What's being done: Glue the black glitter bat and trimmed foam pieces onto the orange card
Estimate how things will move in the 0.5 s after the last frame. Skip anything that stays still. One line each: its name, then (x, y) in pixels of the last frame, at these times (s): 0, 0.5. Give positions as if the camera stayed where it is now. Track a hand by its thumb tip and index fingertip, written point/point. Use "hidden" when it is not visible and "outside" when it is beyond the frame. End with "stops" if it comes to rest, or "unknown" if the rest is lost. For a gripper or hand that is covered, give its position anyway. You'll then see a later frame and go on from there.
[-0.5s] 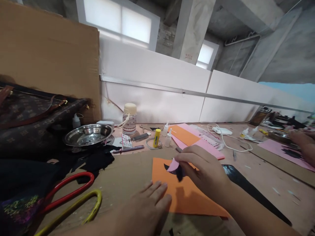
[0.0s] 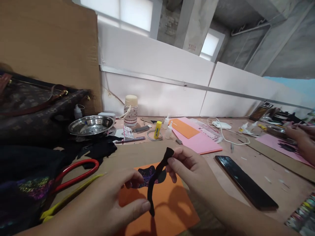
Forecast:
black wavy foam strip with pink backing: (155, 178) (151, 167)
left hand: (142, 196)/(141, 185) (135, 177)/(129, 188)
right hand: (162, 160)/(165, 162) (157, 167)/(165, 168)

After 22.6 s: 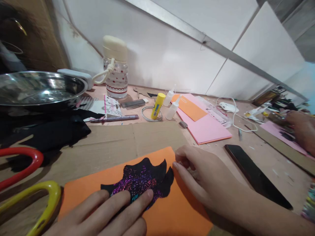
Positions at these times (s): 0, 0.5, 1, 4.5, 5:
black wavy foam strip with pink backing: (147, 203) (138, 206) (135, 202) (145, 189) (144, 188)
black glitter bat cutout: (137, 178) (137, 178) (137, 178) (146, 164) (145, 165)
right hand: (179, 163)/(178, 171) (175, 202)/(170, 205) outside/(158, 224) (182, 172)/(171, 130) (170, 177)/(164, 154)

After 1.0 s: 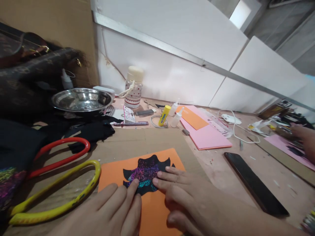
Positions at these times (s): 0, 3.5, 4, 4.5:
black wavy foam strip with pink backing: (146, 189) (155, 175) (154, 177) (149, 183)
black glitter bat cutout: (147, 171) (156, 158) (155, 160) (149, 167)
large orange card: (147, 202) (149, 190) (148, 192) (144, 198)
left hand: (136, 211)/(139, 200) (132, 160)/(132, 145) (135, 167)/(130, 165) (131, 161)/(133, 144)
right hand: (162, 218)/(163, 205) (182, 161)/(175, 134) (173, 168)/(169, 153) (173, 165)/(167, 154)

